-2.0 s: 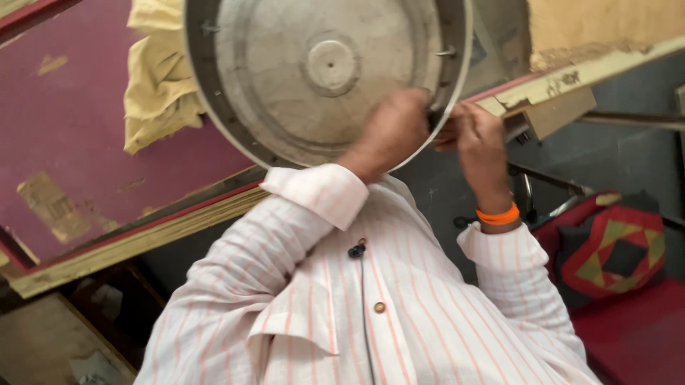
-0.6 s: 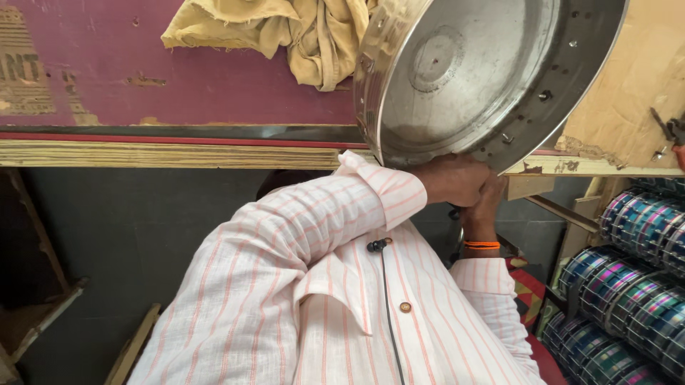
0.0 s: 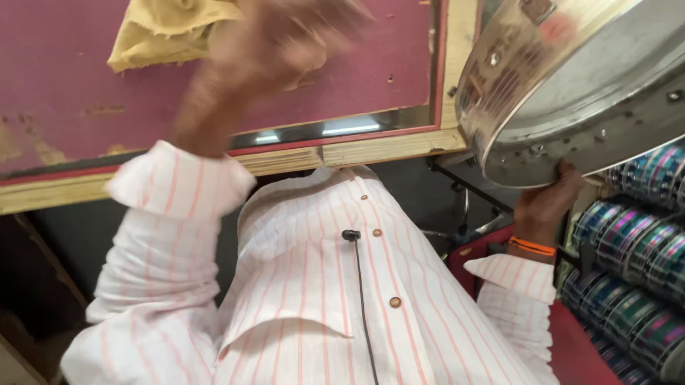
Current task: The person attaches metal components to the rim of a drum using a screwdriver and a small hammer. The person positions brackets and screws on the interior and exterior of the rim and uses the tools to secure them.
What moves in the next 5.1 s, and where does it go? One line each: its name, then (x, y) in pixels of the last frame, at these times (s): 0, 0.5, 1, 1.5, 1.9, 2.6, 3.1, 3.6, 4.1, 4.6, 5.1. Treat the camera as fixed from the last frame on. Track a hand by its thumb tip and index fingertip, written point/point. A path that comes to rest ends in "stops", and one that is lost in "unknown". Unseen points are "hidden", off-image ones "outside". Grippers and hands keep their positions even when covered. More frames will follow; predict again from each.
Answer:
steel drum shell: (583, 86) (607, 88) (581, 103) (566, 75) (410, 28) (346, 28) (354, 10) (346, 13) (348, 14) outside outside
crumpled yellow cloth: (177, 27) outside outside stops
left hand: (342, 93)/(368, 81) outside (437, 88)/(453, 87) (399, 72)/(406, 60) (332, 63)/(336, 48) (438, 91)/(443, 83) (446, 92)/(453, 83) (443, 90)/(451, 79) (438, 92)/(439, 89) (455, 61)/(428, 71) (440, 80)/(435, 54)
right hand: (566, 160)/(566, 143) (569, 170)/(567, 147) (547, 180)/(546, 161) (541, 170)/(540, 154) (492, 95)/(477, 97) (456, 107)/(459, 79) (466, 109)/(446, 105) (459, 102)/(460, 103) (467, 95)/(467, 100) (449, 75)/(453, 71) (442, 76)/(449, 56)

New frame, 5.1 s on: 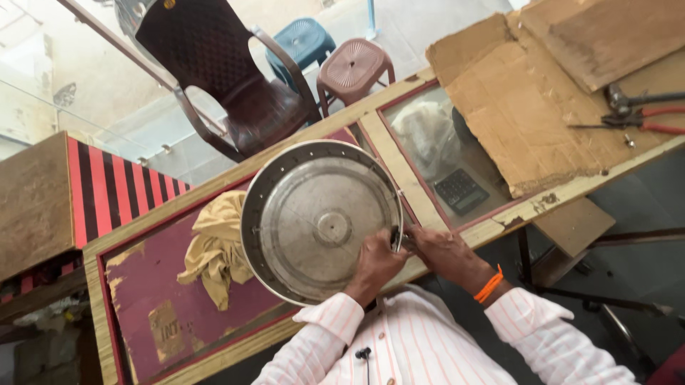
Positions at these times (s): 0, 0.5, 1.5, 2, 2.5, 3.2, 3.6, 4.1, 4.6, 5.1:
steel drum shell: (323, 221) (316, 228) (309, 224) (306, 208) (304, 205) (315, 196) stops
metal eye lug with washer: hidden hidden (377, 244) (380, 238) (380, 239) (390, 239) (386, 235) (386, 230) (392, 235) (395, 230)
left hand: (408, 248)/(400, 234) (391, 250)/(386, 240) (379, 247)/(377, 239) (375, 251)/(375, 236) (372, 256)/(375, 234) (385, 249)/(379, 234) (387, 249)/(387, 233) (384, 248)/(383, 228) stops
right hand: (409, 245)/(409, 232) (407, 240)/(403, 237) (380, 238)/(384, 255) (387, 250)/(396, 242) (389, 235)/(389, 233) (392, 249)/(396, 238) (390, 236)/(390, 251) (389, 228)/(391, 245) (399, 231)/(404, 239) (400, 235)/(408, 230)

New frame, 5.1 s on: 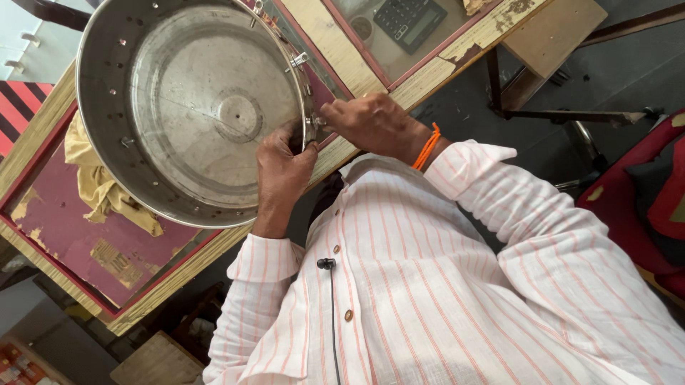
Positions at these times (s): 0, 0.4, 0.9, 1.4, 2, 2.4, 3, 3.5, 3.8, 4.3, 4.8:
steel drum shell: (193, 108) (195, 106) (201, 108) (200, 112) (204, 114) (204, 115) (204, 114) (190, 121) (190, 124) (188, 129) (194, 115)
metal eye lug with washer: (318, 121) (320, 118) (321, 119) (322, 122) (326, 121) (326, 121) (324, 124) (311, 132) (309, 134) (306, 137) (313, 126)
left hand: (312, 142)/(308, 119) (311, 156)/(312, 119) (314, 157)/(320, 123) (314, 157)/(317, 126) (317, 156)/(321, 128) (319, 157)/(324, 129) (318, 156)/(322, 132) (306, 167)/(314, 139) (305, 171)/(309, 138) (302, 170)/(309, 143) (304, 161)/(314, 131)
right hand: (324, 126)/(336, 115) (328, 128)/(335, 113) (330, 124)/(338, 114) (319, 121)/(333, 123) (334, 124)/(343, 117) (331, 126)/(345, 120) (335, 127)/(341, 117) (325, 133)/(330, 125) (309, 132)/(324, 149) (320, 134)/(323, 132) (313, 127)/(323, 132)

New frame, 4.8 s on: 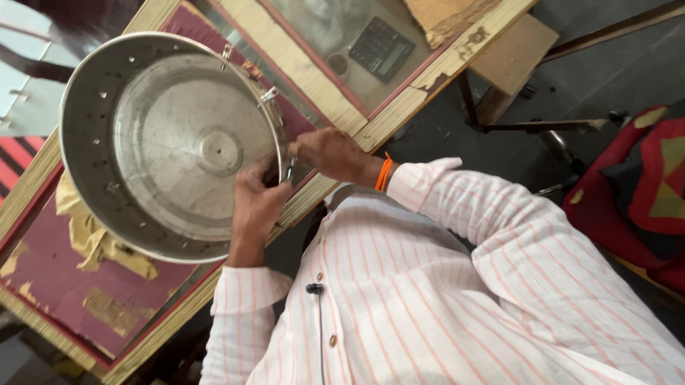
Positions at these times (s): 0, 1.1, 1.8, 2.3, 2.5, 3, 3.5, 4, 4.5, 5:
steel drum shell: (173, 147) (150, 182) (153, 172) (147, 171) (153, 192) (134, 200) (149, 215) (157, 210) (158, 193) (154, 188)
thin metal screwdriver: hidden hidden outside outside outside outside (178, 166) (115, 213) (105, 192) (104, 181)
metal eye lug with washer: (291, 152) (172, 185) (172, 177) (159, 196) (136, 228) (137, 195) (149, 202) (152, 189) (151, 146) (141, 137)
left hand: (284, 186)/(292, 156) (187, 247)/(169, 201) (173, 195)/(186, 183) (161, 219)/(147, 194) (142, 242)/(150, 231) (103, 225)/(85, 215) (115, 230)/(148, 210) (123, 215)/(169, 226) (178, 190)/(168, 159) (181, 177)/(162, 158)
right hand: (291, 153)/(301, 158) (209, 185)/(183, 161) (228, 193)/(163, 181) (328, 106)/(305, 85) (460, 24)/outside outside (246, 98)/(232, 97) (178, 140)/(168, 138) (176, 129)/(165, 127) (185, 123)/(164, 111)

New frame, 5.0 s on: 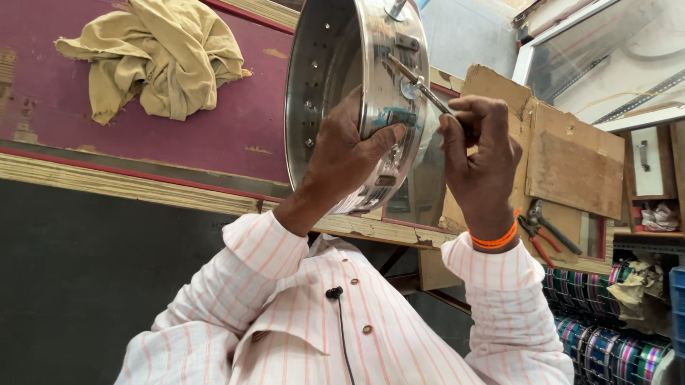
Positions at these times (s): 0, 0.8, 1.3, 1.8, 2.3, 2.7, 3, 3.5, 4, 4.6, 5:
steel drum shell: (356, 102) (330, 98) (308, 95) (315, 93) (308, 87) (304, 100) (309, 81) (303, 79) (319, 106) (320, 93) (335, 94)
thin metal screwdriver: (426, 91) (362, 62) (341, 56) (335, 38) (329, 58) (328, 66) (338, 79) (317, 42) (328, 58) (337, 71) (368, 85)
metal eye lug with washer: (414, 84) (374, 94) (333, 51) (335, 60) (337, 70) (325, 70) (343, 69) (330, 62) (333, 71) (336, 81) (362, 89)
left hand: (401, 128)/(394, 102) (371, 153)/(371, 148) (339, 112)/(340, 102) (349, 130)/(346, 126) (330, 130)/(332, 121) (323, 125)/(323, 119) (347, 126)/(347, 128) (328, 132)/(325, 131) (341, 126)/(340, 117) (318, 140)/(320, 140) (349, 148)/(350, 139)
right hand: (445, 116)/(458, 103) (349, 23)/(345, 3) (389, 93)/(412, 97) (320, 138)/(309, 122) outside (375, 81)/(402, 82) (334, 157)/(360, 150) (313, 134)/(305, 123) (263, 67)/(245, 49) (383, 66)/(387, 46) (392, 79)/(417, 72)

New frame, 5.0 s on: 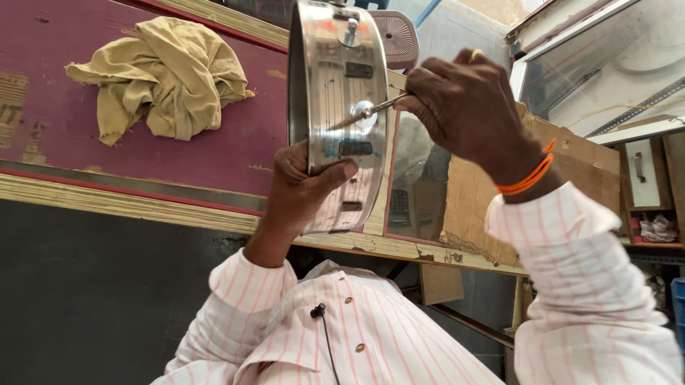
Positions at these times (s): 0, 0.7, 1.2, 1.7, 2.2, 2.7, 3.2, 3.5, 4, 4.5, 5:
steel drum shell: (338, 118) (348, 123) (354, 134) (349, 110) (366, 111) (355, 117) (351, 123) (354, 115) (335, 143) (322, 153) (322, 156)
thin metal screwdriver: (371, 111) (384, 132) (363, 152) (341, 174) (358, 153) (374, 133) (390, 114) (362, 89) (376, 133) (358, 153) (371, 156)
metal eye lug with washer: (364, 113) (381, 123) hidden hidden hidden hidden (403, 129) (393, 131) (377, 135) (356, 161) (366, 163)
left hand: (353, 169)/(353, 160) (361, 175)/(361, 168) (366, 193)/(364, 190) (348, 177)/(349, 170) (350, 185)/(352, 159) (370, 193)/(372, 184) (358, 187)/(361, 177) (363, 190)/(362, 182) (317, 167)/(316, 168) (298, 98)/(251, 113) (315, 102)/(270, 114)
right hand: (393, 103)/(416, 96) (415, 187)/(392, 170) (368, 198)/(367, 195) (338, 188)/(331, 151) (314, 162)/(308, 146) (307, 84)/(284, 77) (339, 83)/(334, 49) (355, 110)/(365, 75) (340, 81)/(337, 71) (366, 156)/(361, 110) (373, 155)/(383, 113)

